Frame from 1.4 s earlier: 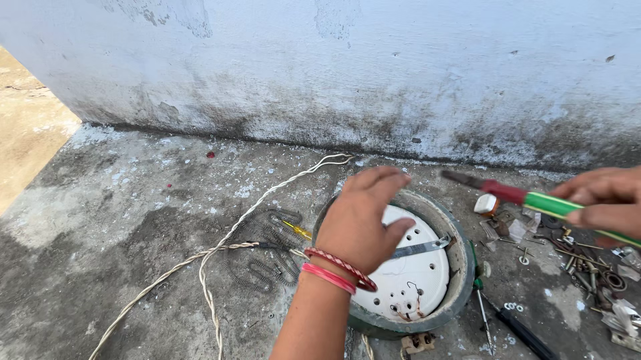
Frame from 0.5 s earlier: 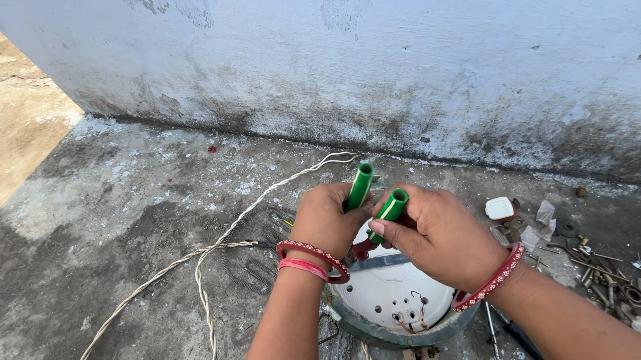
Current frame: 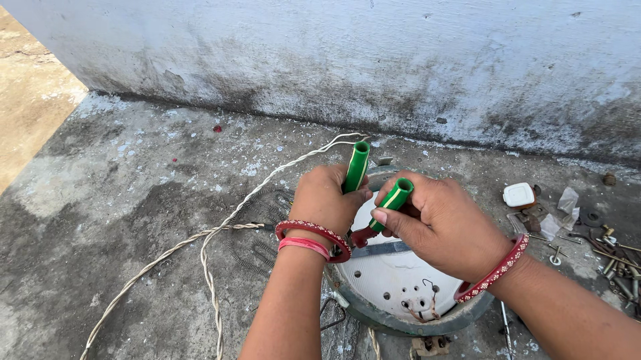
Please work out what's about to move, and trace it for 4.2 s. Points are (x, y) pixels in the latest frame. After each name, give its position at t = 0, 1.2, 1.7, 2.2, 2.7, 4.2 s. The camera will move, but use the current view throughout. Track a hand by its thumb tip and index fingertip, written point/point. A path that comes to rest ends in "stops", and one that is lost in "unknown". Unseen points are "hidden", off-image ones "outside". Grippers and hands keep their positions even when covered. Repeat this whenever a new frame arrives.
pliers with green and red handles: (377, 216) (361, 199) (364, 203) (361, 194) (385, 204) (573, 274)
round green electric heater with white ceramic plate: (401, 258) (401, 258) (401, 258) (401, 258) (401, 258) (410, 243)
left hand: (368, 194)/(362, 182) (347, 209)/(345, 183) (347, 223)/(361, 186) (364, 230)/(356, 223) (372, 206)/(380, 189) (319, 208)/(329, 235)
right hand: (378, 215)/(382, 210) (351, 236)/(356, 150) (340, 221)/(380, 163) (351, 214)/(395, 180) (372, 187)/(397, 171) (348, 316)/(357, 253)

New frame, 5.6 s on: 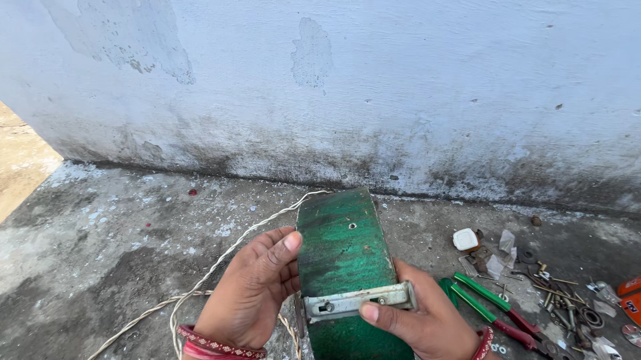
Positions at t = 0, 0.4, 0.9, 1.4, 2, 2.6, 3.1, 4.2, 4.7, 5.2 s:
round green electric heater with white ceramic plate: (349, 285) (346, 294) (380, 296) (379, 299) (388, 308) (398, 312) (399, 312) (354, 285) (399, 256) (380, 283)
left hand: (292, 234)/(308, 234) (318, 241)/(310, 225) (388, 274)/(361, 248) (419, 345)/(409, 293) (410, 295)/(419, 294) (419, 285)/(416, 288) (404, 278)/(407, 281) (415, 231)/(382, 262) (338, 236)/(354, 236) (311, 263)/(332, 266)
right hand: (367, 304)/(351, 263) (391, 284)/(368, 262) (475, 307)/(453, 290) (483, 307)/(452, 289) (500, 312)/(469, 290) (498, 314)/(474, 295) (500, 326)/(481, 307) (448, 291)/(438, 274) (400, 275)/(401, 251) (342, 305)/(356, 285)

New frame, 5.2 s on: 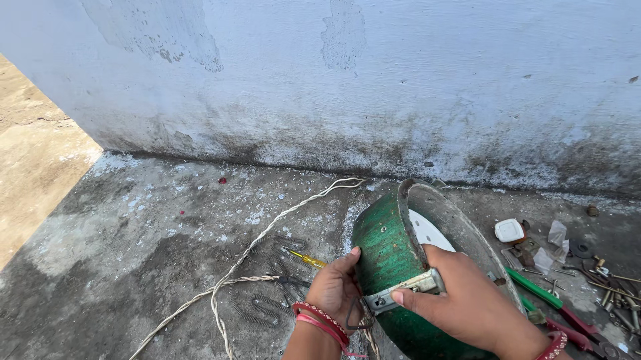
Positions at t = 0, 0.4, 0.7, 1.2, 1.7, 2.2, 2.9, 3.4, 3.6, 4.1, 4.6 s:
round green electric heater with white ceramic plate: (431, 272) (416, 290) (416, 292) (414, 300) (406, 302) stops
left hand: (354, 249)/(375, 253) (336, 241)/(356, 256) (352, 242)/(338, 265) (343, 294)/(327, 271) (356, 300)/(335, 271) (402, 340)/(373, 306) (407, 359)/(376, 302) (395, 356)/(373, 300) (397, 356)/(370, 305) (398, 349)/(369, 312) (398, 355)/(370, 312)
right hand: (393, 294)/(405, 273) (352, 335)/(369, 291) (347, 351)/(365, 311) outside/(371, 322) (397, 325)/(375, 297) (394, 308)/(369, 299) (557, 353)/(542, 343) (566, 342)/(558, 332) outside/(570, 354) (552, 327)/(538, 306) (555, 333)/(547, 309)

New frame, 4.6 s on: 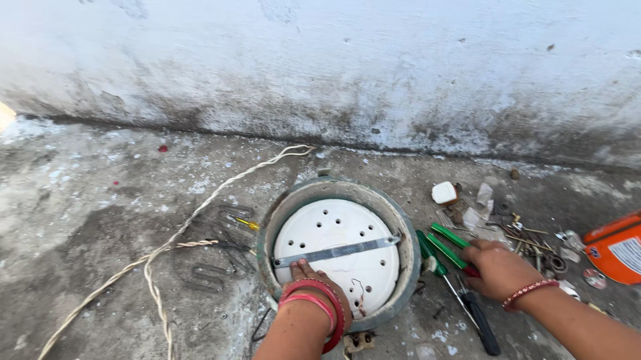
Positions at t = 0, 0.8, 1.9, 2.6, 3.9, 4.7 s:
pliers with green and red handles: (466, 257) (315, 202) (287, 222) (268, 222) (249, 224) (258, 220)
left hand: (334, 306)/(311, 270) (272, 246)/(257, 234) (290, 222)/(302, 205) (274, 204)/(277, 194) (244, 216)/(266, 188) (281, 213)/(282, 202)
right hand: (470, 278)/(466, 258) (330, 231)/(314, 193) (309, 240)/(286, 217) (292, 228)/(289, 221) (253, 231)/(284, 168) (279, 225)/(265, 173)

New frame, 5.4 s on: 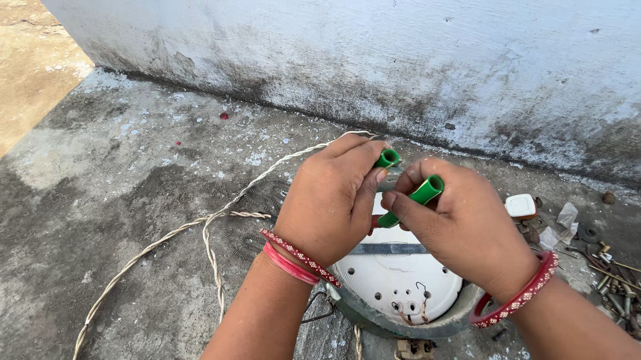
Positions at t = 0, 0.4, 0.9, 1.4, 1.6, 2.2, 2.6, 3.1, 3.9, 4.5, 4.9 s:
pliers with green and red handles: (391, 210) (383, 220) (368, 204) (356, 206) (359, 203) (358, 203) (363, 198) (384, 197) (389, 219) (385, 222) (384, 221)
left hand: (378, 170)/(389, 147) (367, 174)/(377, 154) (355, 166)/(362, 148) (347, 176)/(365, 145) (353, 164)/(361, 146) (348, 178)/(360, 170) (342, 220)/(362, 191) (378, 215)/(389, 192) (342, 236)/(329, 203) (337, 241)/(327, 200) (333, 233)/(326, 209)
right hand: (388, 198)/(404, 205) (382, 207)/(393, 212) (364, 188)/(379, 189) (354, 201)/(371, 204) (356, 198)/(375, 202) (338, 240)/(352, 157) (339, 201)/(394, 151) (371, 214)/(405, 168) (390, 215)/(416, 191) (392, 210)/(420, 196) (391, 218)/(417, 173)

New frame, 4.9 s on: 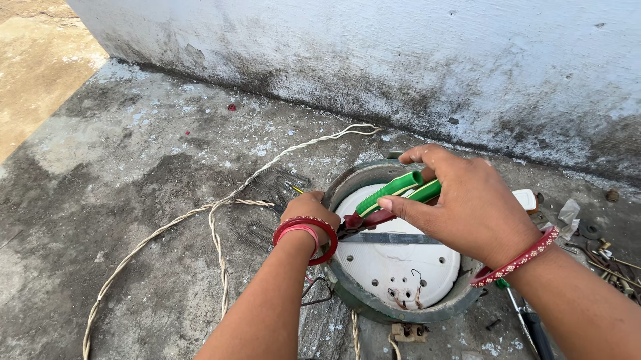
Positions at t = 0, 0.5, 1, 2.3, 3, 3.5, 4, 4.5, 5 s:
pliers with green and red handles: (377, 208) (377, 208) (378, 209) (369, 206) (349, 203) (341, 202) (349, 198) (351, 192) (356, 189)
left hand: (330, 223)/(324, 200) (335, 223)/(325, 206) (333, 225)/(324, 211) (334, 224)/(322, 215) (332, 227)/(322, 220) (333, 227)/(321, 218) (333, 228)/(329, 220) (334, 224)/(333, 221) (334, 206)/(344, 151)
right hand: (383, 205)/(410, 163) (389, 202)/(405, 159) (399, 194)/(396, 173) (407, 192)/(394, 161) (366, 176)/(352, 158) (352, 212)/(346, 149) (358, 210)/(370, 106) (349, 196)/(374, 127) (347, 178)/(393, 128)

